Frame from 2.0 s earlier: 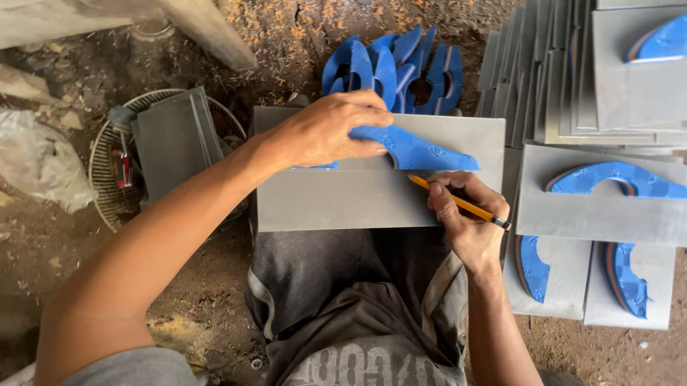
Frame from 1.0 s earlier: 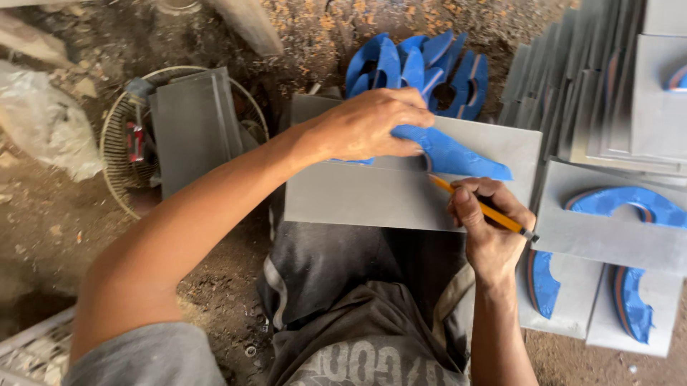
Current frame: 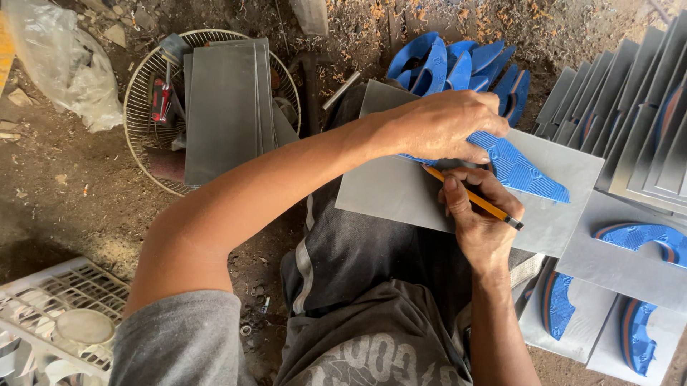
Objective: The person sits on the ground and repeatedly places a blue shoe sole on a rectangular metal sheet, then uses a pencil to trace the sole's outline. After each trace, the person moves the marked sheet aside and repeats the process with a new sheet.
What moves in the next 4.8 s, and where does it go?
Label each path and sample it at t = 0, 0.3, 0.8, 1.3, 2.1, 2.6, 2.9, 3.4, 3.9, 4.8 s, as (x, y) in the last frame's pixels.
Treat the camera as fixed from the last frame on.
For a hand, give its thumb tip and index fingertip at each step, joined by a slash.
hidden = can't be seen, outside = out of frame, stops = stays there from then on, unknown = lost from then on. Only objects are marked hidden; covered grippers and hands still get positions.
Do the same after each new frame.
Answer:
yellow pencil: (472, 197) (482, 198) (437, 190) (439, 187) outside (574, 359) outside (583, 206) (508, 104) (529, 120)
rectangular metal sheet: (470, 170) (470, 170) (471, 169) (471, 167) (617, 308) (569, 319) (626, 343) (627, 333) (629, 323) (629, 323)
blue sole-shaped piece: (488, 146) (489, 145) (493, 144) (494, 144) (612, 270) (576, 296) (608, 311) (612, 313) stops
rectangular metal sheet: (222, 114) (222, 114) (222, 114) (222, 114) (222, 114) (222, 114) (222, 114) (222, 114) (230, 119) (375, 132)
blue sole-shaped piece: hidden hidden hidden hidden hidden hidden hidden hidden (472, 117) (607, 97)
left hand: (482, 165)/(502, 137) (482, 163)/(503, 134) (486, 162)/(511, 134) (487, 161)/(512, 131) (663, 294)/(653, 245) (588, 314)/(600, 301) (618, 337)/(634, 323) (257, 92)/(249, 86) (222, 129)/(192, 128) (318, 65)/(307, 68)
right hand: (448, 181)/(449, 177) (456, 179)/(454, 178) (417, 173)/(415, 170) (418, 171)/(415, 168) (634, 375)/(641, 366) (574, 350)/(583, 358) outside (560, 208)/(565, 198) (493, 87)/(495, 90) (584, 111)/(581, 115)

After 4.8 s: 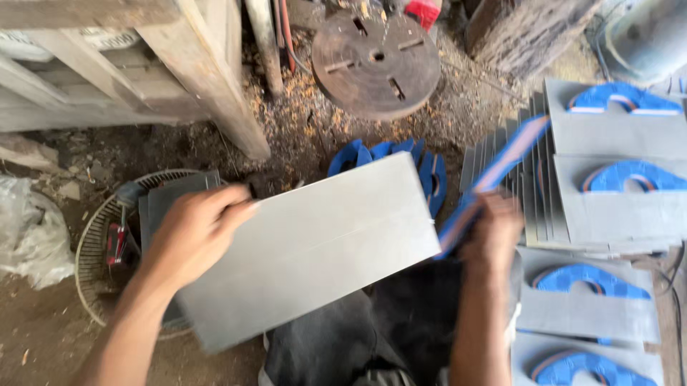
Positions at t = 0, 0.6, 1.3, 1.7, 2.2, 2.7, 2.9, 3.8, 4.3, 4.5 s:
yellow pencil: (438, 214) (452, 230) (441, 227) (550, 278) (546, 296) (517, 288) (510, 287) (505, 288) (468, 290) (468, 287)
rectangular metal sheet: (311, 252) (422, 276) (412, 274) (424, 281) (432, 284) (438, 282) (438, 281) (442, 281) (430, 279) (425, 278)
blue sole-shaped piece: (492, 182) (425, 232) (412, 229) (404, 234) (397, 233) stops
left hand: (246, 211)/(239, 213) (415, 214)/(404, 206) (407, 245)/(413, 216) (391, 245)/(396, 217) (385, 243)/(386, 214) (385, 245)/(388, 220) (382, 246)/(385, 220) (383, 247)/(386, 224) (387, 248)/(392, 220) (388, 248)/(391, 221)
right hand: (480, 195)/(479, 198) (433, 249)/(434, 222) (423, 244)/(429, 215) (533, 265)/(534, 255) (546, 285)/(534, 264) (494, 274)/(488, 272) (487, 274)/(482, 272) (481, 276)/(478, 274) (447, 279)/(442, 276) (445, 276)/(440, 271)

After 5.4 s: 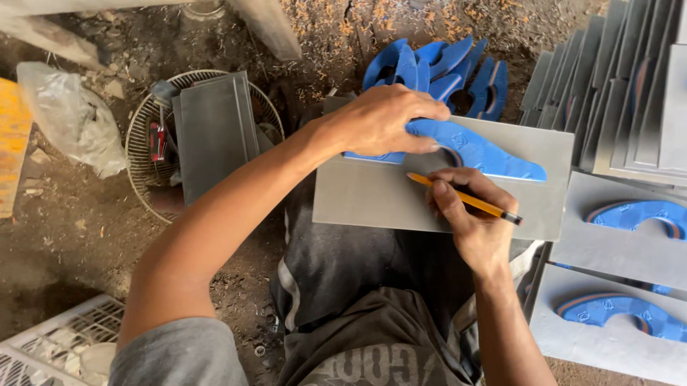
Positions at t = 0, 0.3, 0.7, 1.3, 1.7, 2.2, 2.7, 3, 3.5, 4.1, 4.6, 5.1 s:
yellow pencil: (465, 198) (454, 187) (454, 186) (452, 188) (417, 183) (417, 182) (565, 324) outside outside (608, 189) (473, 80) (446, 97)
rectangular metal sheet: (443, 172) (449, 166) (450, 166) (450, 165) (454, 164) (455, 162) (499, 183) outside (665, 286) outside stops
blue sole-shaped piece: (448, 135) (450, 132) (451, 133) (451, 130) (455, 129) (455, 128) (508, 157) (684, 260) (651, 281) (676, 280) stops
rectangular metal sheet: (215, 139) (215, 139) (215, 139) (215, 139) (215, 139) (215, 139) (215, 139) (215, 139) (215, 139) (215, 139) (215, 139) (209, 156)
left hand: (432, 151)/(442, 120) (439, 150)/(452, 117) (442, 148)/(455, 116) (441, 148)/(453, 117) (445, 147)/(459, 114) (447, 147)/(462, 112) (492, 169)/(490, 125) (652, 280)/(632, 266) (656, 295)/(633, 295) outside/(680, 281) (215, 136)/(175, 137) (189, 173)/(184, 176)
right hand: (441, 183)/(437, 180) (426, 174)/(426, 169) (425, 174)/(425, 171) (421, 177)/(420, 172) (394, 172)/(393, 168) (393, 171)/(393, 169) (539, 302)/(544, 280) outside outside outside (463, 93)/(470, 87) (399, 95)/(437, 90)

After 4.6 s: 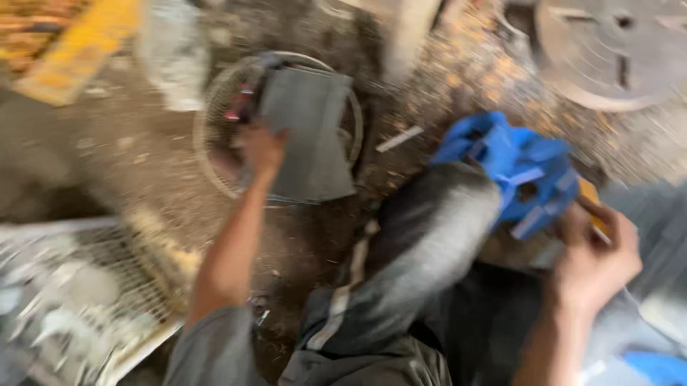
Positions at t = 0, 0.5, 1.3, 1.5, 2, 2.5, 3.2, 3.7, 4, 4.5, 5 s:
yellow pencil: (591, 206) (520, 189) outside (642, 256) (595, 231) (596, 233) outside outside (632, 360) (629, 359) (636, 364)
rectangular metal sheet: (295, 134) (275, 139) (495, 246) (515, 269) (531, 274) (532, 274) (515, 275) stops
blue sole-shaped piece: hidden (499, 162) outside (578, 266) (547, 243) (551, 244) (535, 241) (531, 237) (536, 241) stops
left hand: (293, 124)/(258, 108) (247, 143)/(240, 143) (522, 192)/(497, 188) (545, 221)/(529, 212) (528, 263)/(553, 233) (535, 259)/(554, 233) (515, 242)/(524, 214) (514, 242)/(519, 214) (519, 242)/(522, 216) (511, 243)/(511, 224) (516, 245)/(518, 223)
right hand: (576, 213)/(582, 210) (476, 165)/(513, 177) outside (592, 291)/(621, 262) (554, 266)/(576, 238) (552, 264)/(576, 235) outside (658, 375)/(644, 366) (620, 336)/(606, 329) (617, 332)/(604, 326) (625, 339)/(609, 332)

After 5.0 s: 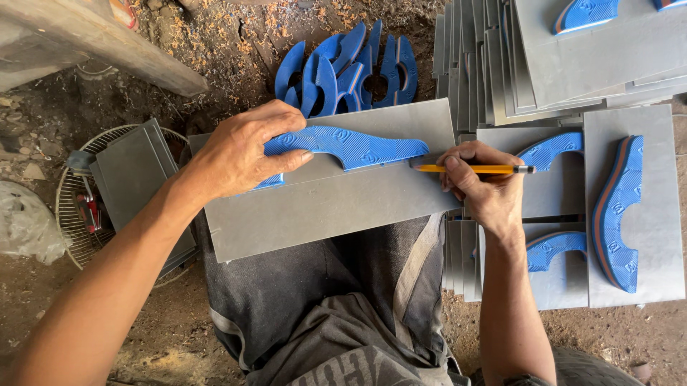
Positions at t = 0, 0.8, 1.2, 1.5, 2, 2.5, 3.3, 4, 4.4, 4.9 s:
yellow pencil: (476, 168) (418, 177) (421, 179) (363, 190) (348, 180) (351, 181) (310, 190) (345, 216) (511, 290) (593, 224)
rectangular metal sheet: (325, 180) (340, 172) (340, 171) (351, 165) (357, 160) (356, 159) (361, 156) (329, 182) (449, 214) (520, 221)
blue sole-shaped piece: (326, 140) (329, 135) (331, 134) (335, 131) (340, 127) (340, 126) (348, 124) (329, 135) (421, 169) (509, 226)
left hand: (308, 156)/(303, 136) (315, 155)/(311, 123) (317, 155)/(313, 126) (323, 152)/(321, 119) (332, 149)/(331, 115) (332, 148)/(329, 115) (337, 146)/(338, 110) (315, 142)/(314, 101) (405, 191)/(402, 183) (512, 242)/(508, 241)
right hand: (452, 157)/(444, 159) (392, 167)/(391, 167) (398, 168)/(397, 168) (338, 185)/(338, 183) (323, 175)/(325, 176) (327, 173)/(325, 175) (285, 186)/(288, 183) (328, 219)/(323, 213) (492, 273)/(511, 248) (567, 216)/(595, 202)

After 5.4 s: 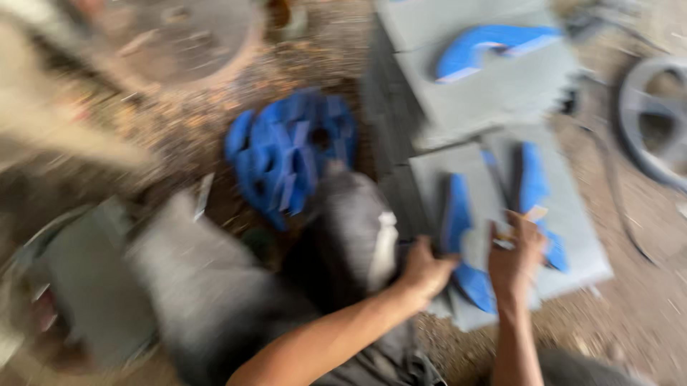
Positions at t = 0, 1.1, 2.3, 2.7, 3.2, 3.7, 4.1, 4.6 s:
yellow pencil: (521, 225) (303, 153) (322, 181) (288, 176) (355, 163) (389, 177) (409, 176) (425, 197)
rectangular metal sheet: (459, 234) (457, 206) stops
blue sole-shaped piece: (456, 241) (441, 214) stops
rectangular metal sheet: (91, 289) (120, 293) (325, 210) (316, 206) (300, 209) (302, 207) (294, 218) (283, 227)
blue sole-shaped piece: hidden (283, 142) (305, 188) (276, 185) (292, 182) (297, 182) (284, 187) (276, 192)
left hand: (459, 256)/(442, 243) (97, 318)/(82, 326) (287, 170)/(292, 168) (273, 173)/(270, 162) (295, 207)/(293, 164) (293, 202)/(293, 165) (284, 205)/(285, 174) (277, 206)/(274, 177)
right hand: (492, 224)/(508, 213) (275, 158)/(298, 147) (318, 198)/(299, 171) (286, 198)/(267, 172) (335, 186)/(334, 157) (373, 197)/(372, 176) (394, 173)/(394, 158) (419, 185)/(407, 182)

